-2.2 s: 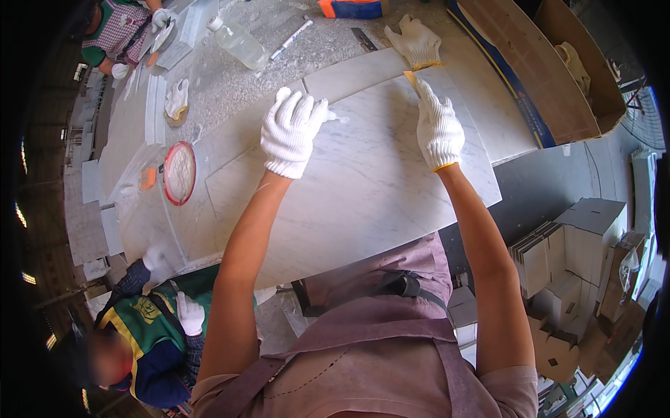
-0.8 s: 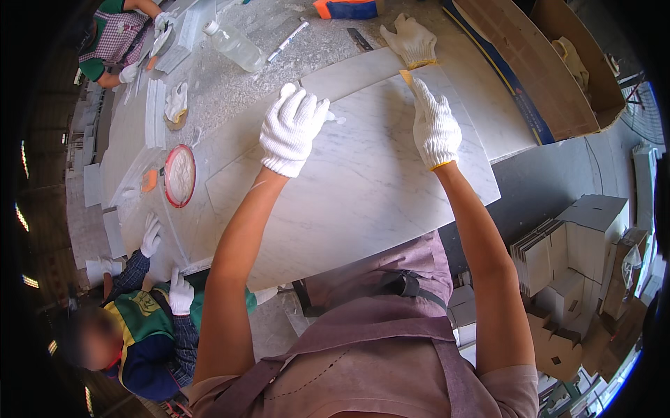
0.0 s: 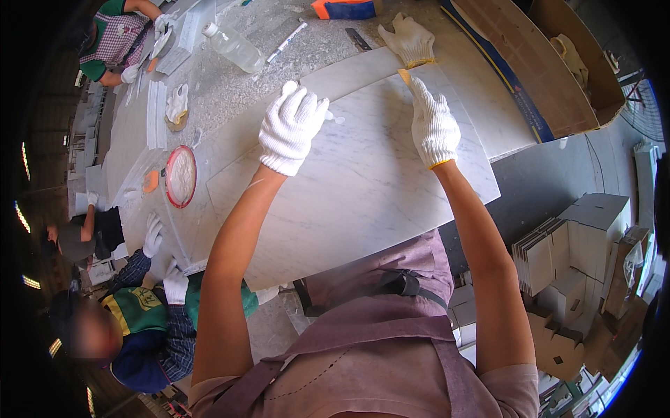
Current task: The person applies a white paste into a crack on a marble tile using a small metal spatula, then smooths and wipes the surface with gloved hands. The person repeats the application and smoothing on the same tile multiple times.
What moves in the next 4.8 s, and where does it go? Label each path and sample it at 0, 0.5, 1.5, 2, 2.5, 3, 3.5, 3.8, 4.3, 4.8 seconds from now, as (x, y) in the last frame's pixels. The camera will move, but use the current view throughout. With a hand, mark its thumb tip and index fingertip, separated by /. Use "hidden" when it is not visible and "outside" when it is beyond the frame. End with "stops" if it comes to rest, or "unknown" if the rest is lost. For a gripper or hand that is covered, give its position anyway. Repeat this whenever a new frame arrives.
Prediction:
small white glue bottle: (321, 115) (323, 115) (309, 115) (228, 126) stops
flat metal spatula blade: (406, 78) (406, 79) (407, 78) (411, 81) (413, 82) (413, 84) (419, 83) (415, 84) stops
left hand: (319, 111)/(322, 102) (318, 110)/(324, 100) (304, 115)/(306, 101) (241, 120)/(232, 117) (243, 125)/(228, 124) (273, 156)/(275, 156) (311, 148)/(299, 137) (352, 132)/(329, 107) (341, 116)/(325, 96) (340, 128)/(328, 106)
right hand: (418, 101)/(414, 82) (421, 103)/(414, 81) (418, 101)/(416, 81) (421, 103)/(418, 82) (423, 101)/(421, 82) (422, 101)/(422, 80) (429, 101)/(435, 80) (427, 101)/(425, 89) stops

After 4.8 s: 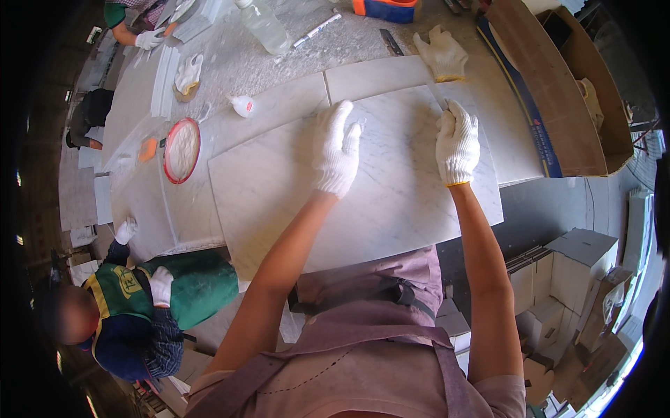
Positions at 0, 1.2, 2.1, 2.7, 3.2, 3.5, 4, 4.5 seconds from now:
flat metal spatula blade: (440, 98) (436, 98) (365, 110) (360, 109) (356, 113) (352, 125) (358, 113) (360, 109)
left hand: (360, 129)/(354, 104) (376, 137)/(376, 116) (331, 156)/(319, 136) (333, 156)/(319, 136) unknown
right hand: (446, 115)/(447, 104) (445, 114)/(447, 104) (381, 124)/(373, 106) (380, 123)/(363, 102) (378, 125)/(364, 109) (372, 135)/(352, 118) (383, 116)/(364, 103) (385, 115)/(365, 102)

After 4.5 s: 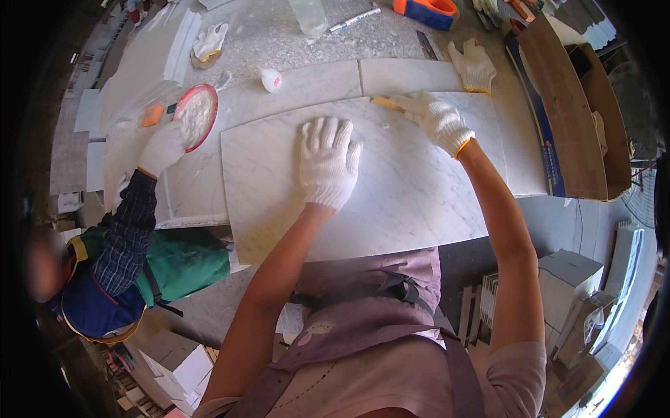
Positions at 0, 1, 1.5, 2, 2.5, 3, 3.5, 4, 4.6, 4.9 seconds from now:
flat metal spatula blade: (387, 103) (495, 152) (492, 145) (499, 152) (503, 153) (506, 153) (509, 154) (523, 166) (528, 172) (527, 213)
left hand: (356, 145)/(345, 123) (382, 122)/(388, 98) (390, 100)/(379, 75) (424, 130)/(431, 103) (379, 80)/(385, 60) (382, 83)/(389, 62) (362, 77)/(368, 55) (369, 77)/(374, 60) (434, 276)/(451, 258) (377, 255)/(388, 234)
right hand: (411, 113)/(393, 97) (495, 176)/(505, 157) (492, 167)/(503, 147) (487, 170)/(507, 151) (488, 177)/(514, 162) (492, 175)/(515, 158) (494, 175)/(518, 158) (506, 185)/(528, 177) (520, 185)/(536, 178) (518, 222)/(525, 217)

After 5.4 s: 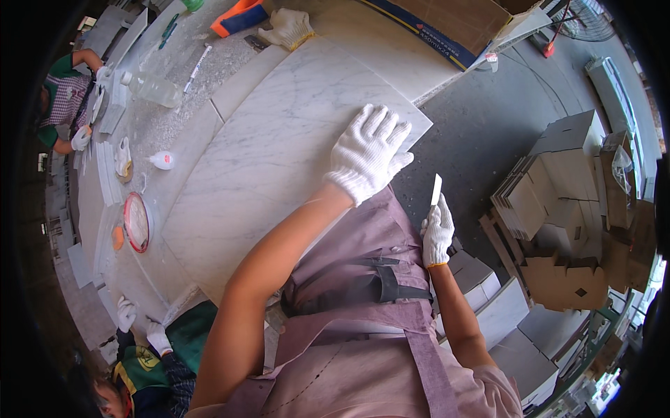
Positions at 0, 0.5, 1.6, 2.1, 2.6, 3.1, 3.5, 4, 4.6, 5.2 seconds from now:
flat metal spatula blade: (437, 192) (445, 174) (300, 177) (297, 183) (296, 177) (256, 199) (261, 199) (287, 195) (226, 173) (225, 171)
small gray sandpaper piece: (142, 183) (142, 183) hidden (147, 167) (129, 183) (291, 208) (304, 204) (361, 172) (382, 111) (385, 150)
left hand: (404, 159)/(402, 127) (354, 249)/(352, 232) (155, 184)/(153, 177) (148, 169)/(151, 168) (129, 189)/(127, 182) (279, 212)/(278, 195) (291, 206)/(289, 193) (301, 198)/(298, 176) (232, 167)/(229, 153) (233, 164)/(230, 151)
right hand: (436, 207)/(440, 195) (443, 191)/(449, 178) (324, 193)/(310, 176) (327, 198)/(302, 174) (316, 196)/(306, 168) (291, 219)/(281, 200) (320, 212)/(312, 199) (363, 183)/(361, 168) (385, 119)/(401, 123) (393, 150)/(386, 146)

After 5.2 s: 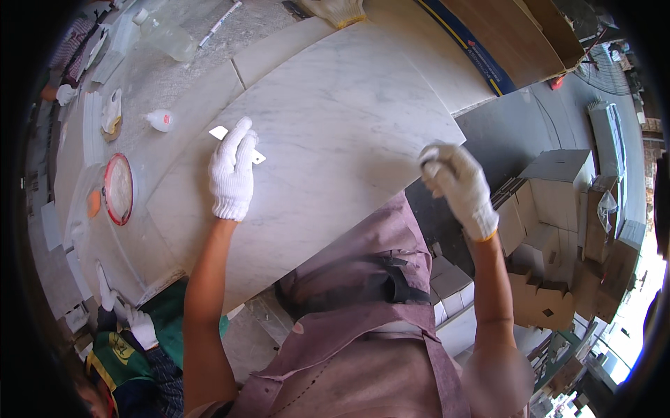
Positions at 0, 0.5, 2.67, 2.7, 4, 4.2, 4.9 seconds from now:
flat metal spatula blade: (237, 145) (232, 189) (211, 285) (213, 285) (206, 296) stops
small gray sandpaper piece: (429, 159) (356, 149) (259, 196) (262, 202) (234, 220) (213, 178) (218, 227)
left hand: (248, 139)/(246, 123) (238, 183)/(234, 166) (205, 279)/(195, 266) (206, 279)/(195, 265) (195, 296)/(185, 286) stops
right hand: (435, 160)/(427, 154) (373, 158)/(364, 150) (260, 179)/(262, 176) (263, 182)/(264, 179) (239, 196)/(233, 195) (229, 186)/(224, 188) (229, 232)/(226, 232)

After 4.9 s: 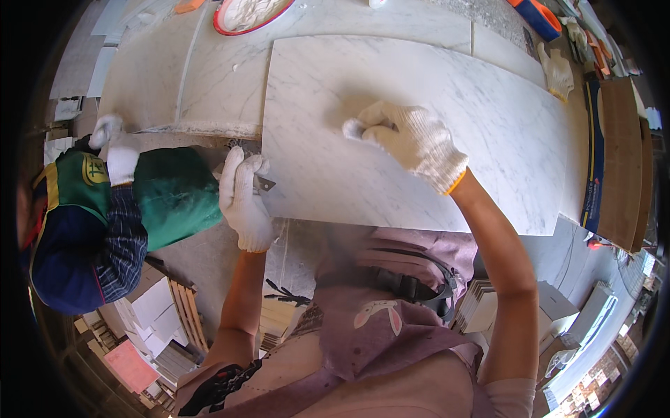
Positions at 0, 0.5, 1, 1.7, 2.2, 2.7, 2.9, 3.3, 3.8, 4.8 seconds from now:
small gray sandpaper piece: (353, 129) (335, 124) (316, 104) (380, 101) (428, 102) (404, 81) (348, 159) (405, 243) (411, 179) (360, 102)
right hand: (362, 144)/(354, 140) (355, 117)/(346, 116) (331, 107)/(330, 107) (342, 209)/(336, 204) (434, 115)/(427, 105) (411, 95)/(407, 91) (364, 154)/(369, 149) (426, 239)/(416, 232) (429, 187)/(425, 178) (374, 110)/(365, 101)

